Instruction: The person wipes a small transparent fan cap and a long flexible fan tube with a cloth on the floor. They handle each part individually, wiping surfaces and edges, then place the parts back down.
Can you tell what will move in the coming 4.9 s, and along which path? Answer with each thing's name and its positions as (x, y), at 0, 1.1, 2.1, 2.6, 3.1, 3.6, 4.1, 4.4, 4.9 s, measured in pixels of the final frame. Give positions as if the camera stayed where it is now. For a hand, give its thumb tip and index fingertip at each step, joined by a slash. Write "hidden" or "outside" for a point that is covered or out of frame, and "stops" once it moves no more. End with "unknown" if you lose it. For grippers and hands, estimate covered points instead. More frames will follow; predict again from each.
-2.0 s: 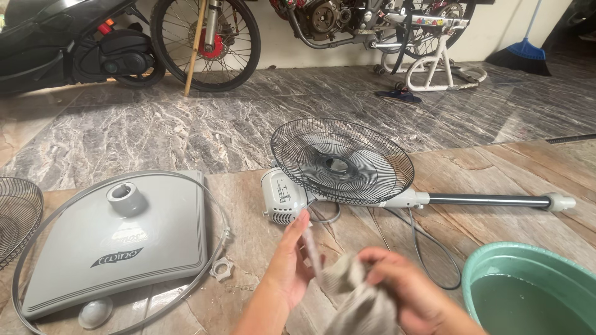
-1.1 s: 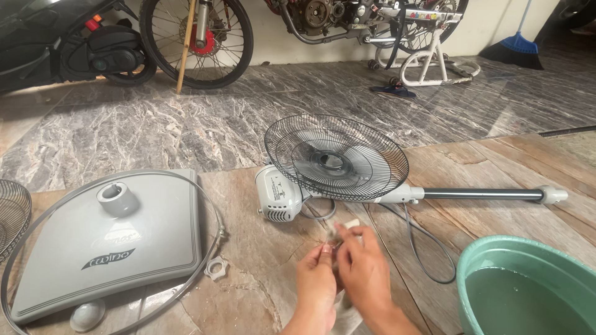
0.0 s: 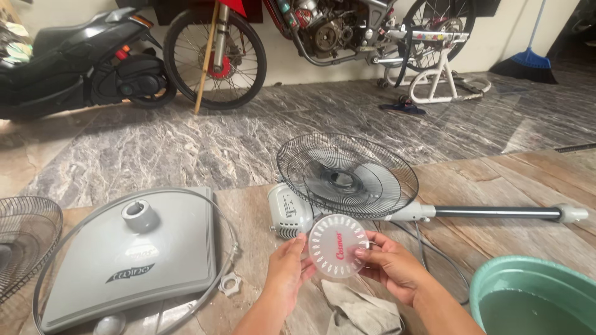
small round transparent fan cap with red logo: (339, 246) (360, 217) (366, 216) (355, 206) (355, 207) (355, 207) (355, 207) hidden hidden
beige cleaning cloth: (359, 312) (359, 312) (359, 312) (359, 312) (359, 312) (354, 315) (349, 311) (321, 296) (325, 289)
left hand: (299, 240)/(307, 239) (334, 238)/(332, 209) (330, 248)/(335, 211) (322, 253)/(327, 216) (285, 282)/(285, 248) (272, 309)/(276, 278) (234, 323)/(238, 305) outside/(175, 318) (163, 320)/(169, 310)
right hand: (358, 251)/(354, 238) (373, 222)/(370, 212) (372, 202)/(373, 205) (371, 201)/(364, 199) (346, 248)/(341, 243) outside/(361, 290) (332, 304)/(339, 282) (310, 279)/(320, 278) (318, 262)/(327, 267)

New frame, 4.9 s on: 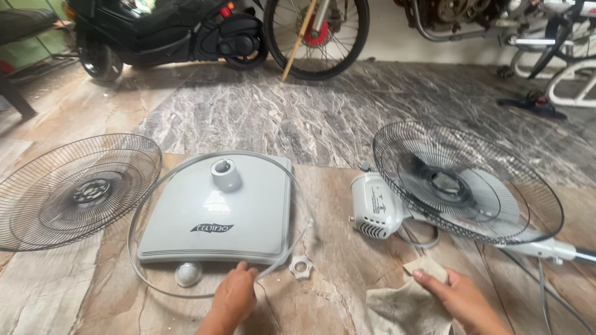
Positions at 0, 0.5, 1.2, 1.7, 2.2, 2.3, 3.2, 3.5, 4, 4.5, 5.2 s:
beige cleaning cloth: (410, 302) (429, 268) (429, 253) (436, 309) (429, 309) (409, 276) (415, 268) (432, 259) (429, 328) outside outside
large flexible gray fan guard ring: (219, 225) (229, 188) (345, 231) (331, 250) (332, 253) (333, 254) (343, 226) (356, 160) (408, 184) (420, 230) (420, 229)
left hand: (249, 286)/(254, 279) (255, 210)/(264, 197) (422, 276)/(421, 273) (435, 310)/(421, 300) (413, 303)/(404, 296) (410, 297)/(406, 286) (402, 255)/(404, 259) (346, 177)/(354, 179) (315, 183)/(323, 194) (339, 235)/(332, 248) (331, 232)/(330, 244)
right hand: (418, 276)/(423, 282) (439, 242)/(428, 239) (458, 229)/(449, 236) (466, 244)/(460, 260) (442, 255)/(451, 260) (422, 280)/(436, 264) (464, 228)/(465, 202) (486, 224)/(474, 208) (446, 274)/(432, 276) outside outside/(312, 306)

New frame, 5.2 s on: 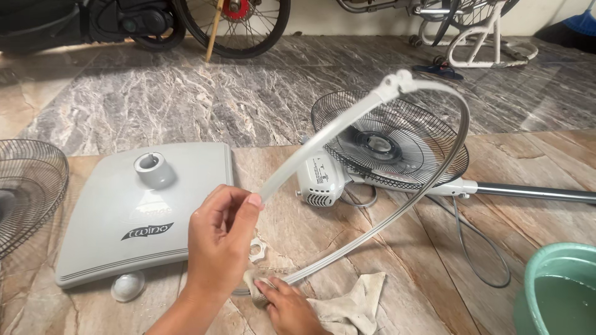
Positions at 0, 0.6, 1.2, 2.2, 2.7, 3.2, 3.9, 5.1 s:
beige cleaning cloth: (343, 305) (352, 302) (352, 302) (429, 330) (388, 309) (410, 313) (389, 307) (398, 311)
large flexible gray fan guard ring: (349, 188) (341, 166) (349, 156) (368, 153) (372, 154) (417, 173) (407, 159) (414, 166)
left hand: (255, 199)/(257, 213) (223, 243)/(185, 214) (258, 263)/(262, 265) (258, 251)/(257, 243) (268, 260)/(267, 254) (265, 260)/(265, 254) (265, 260)/(264, 252) (280, 269)/(273, 260)
right hand: (270, 307)/(257, 282) (282, 291)/(274, 277) (308, 288)/(311, 284) (490, 311)/(506, 314) (316, 276)/(311, 264) (362, 277)/(356, 264) (332, 284)/(319, 277) (357, 285)/(346, 276)

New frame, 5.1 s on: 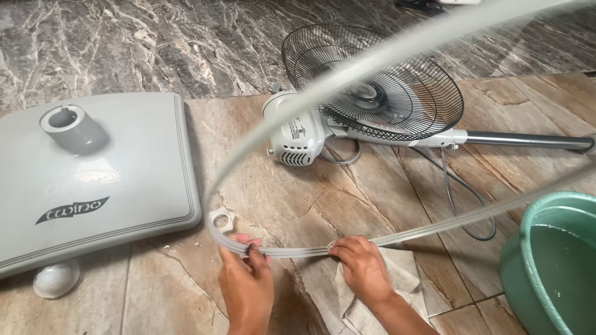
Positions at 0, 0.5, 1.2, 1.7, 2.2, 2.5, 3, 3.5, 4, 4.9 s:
beige cleaning cloth: (389, 284) (385, 286) (381, 291) (384, 293) (385, 291) (373, 288) (402, 287) (407, 281) (403, 282) (407, 290)
large flexible gray fan guard ring: (414, 121) (372, 107) (410, 121) (410, 121) (402, 110) (403, 115) (430, 154) (337, 135) (344, 150) (428, 149)
left hand: (256, 251)/(246, 240) (247, 253)/(238, 243) (246, 260)/(235, 250) (247, 261)/(236, 251) (240, 261)/(229, 251) (246, 264)/(238, 252) (235, 248)/(228, 235) (240, 240)/(225, 226) (305, 256)/(271, 240) (289, 253)/(277, 241)
right hand: (343, 258)/(331, 250) (341, 254)/(329, 245) (320, 264)/(315, 255) (320, 264)/(319, 255) (336, 254)/(332, 252) (318, 252)/(315, 241) (353, 267)/(346, 248) (365, 259)/(353, 237) (344, 274)/(330, 253) (359, 285)/(342, 258)

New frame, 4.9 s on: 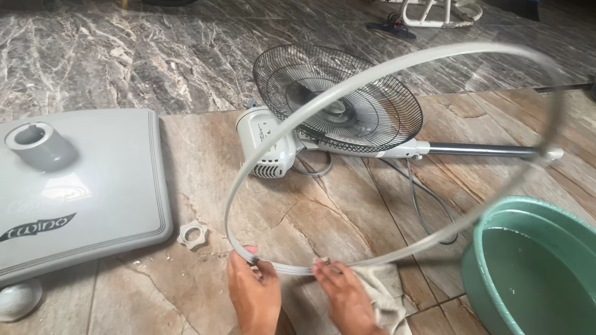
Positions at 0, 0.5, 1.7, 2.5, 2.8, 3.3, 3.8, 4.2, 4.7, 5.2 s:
beige cleaning cloth: (380, 296) (381, 303) (375, 301) (390, 302) (396, 299) (391, 299) (384, 297) (384, 299) (381, 303) (380, 299)
large flexible gray fan guard ring: (393, 158) (414, 239) (400, 191) (379, 181) (410, 199) (371, 151) (394, 158) (419, 166) (421, 167) (426, 169)
left hand: (261, 264)/(250, 252) (235, 260)/(220, 248) (223, 266)/(208, 254) (214, 256)/(199, 245) (225, 254)/(215, 241) (265, 257)/(265, 254) (262, 258)/(260, 255) (260, 260)/(258, 257) stops
right hand: (334, 293)/(317, 267) (319, 276)/(305, 252) (320, 287)/(311, 263) (347, 278)/(332, 261) (364, 276)/(353, 258) (341, 263)/(336, 256) (336, 261)/(328, 259) (341, 274)/(325, 266) (326, 266)/(322, 265) (304, 267)/(302, 262)

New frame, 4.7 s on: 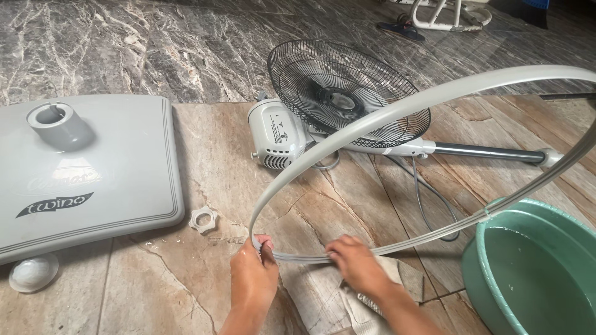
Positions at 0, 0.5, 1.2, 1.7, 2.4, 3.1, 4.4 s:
beige cleaning cloth: (382, 293) (381, 288) (383, 295) (385, 297) (385, 296) (382, 302) (388, 311)
large flexible gray fan guard ring: (428, 164) (433, 166) (431, 166) (421, 146) (415, 144) (413, 145) (403, 145)
left hand: (267, 244)/(264, 241) (266, 244)/(263, 241) (263, 241)/(260, 239) (262, 235)/(260, 232) (263, 228)/(260, 226) (266, 222)/(264, 220) (232, 202)/(230, 199)
right hand: (330, 255)/(326, 255) (309, 255)/(307, 251) (314, 257)/(316, 254) (320, 252)/(320, 247) (316, 252)/(313, 247) (335, 244)/(333, 239) (374, 251)/(367, 232)

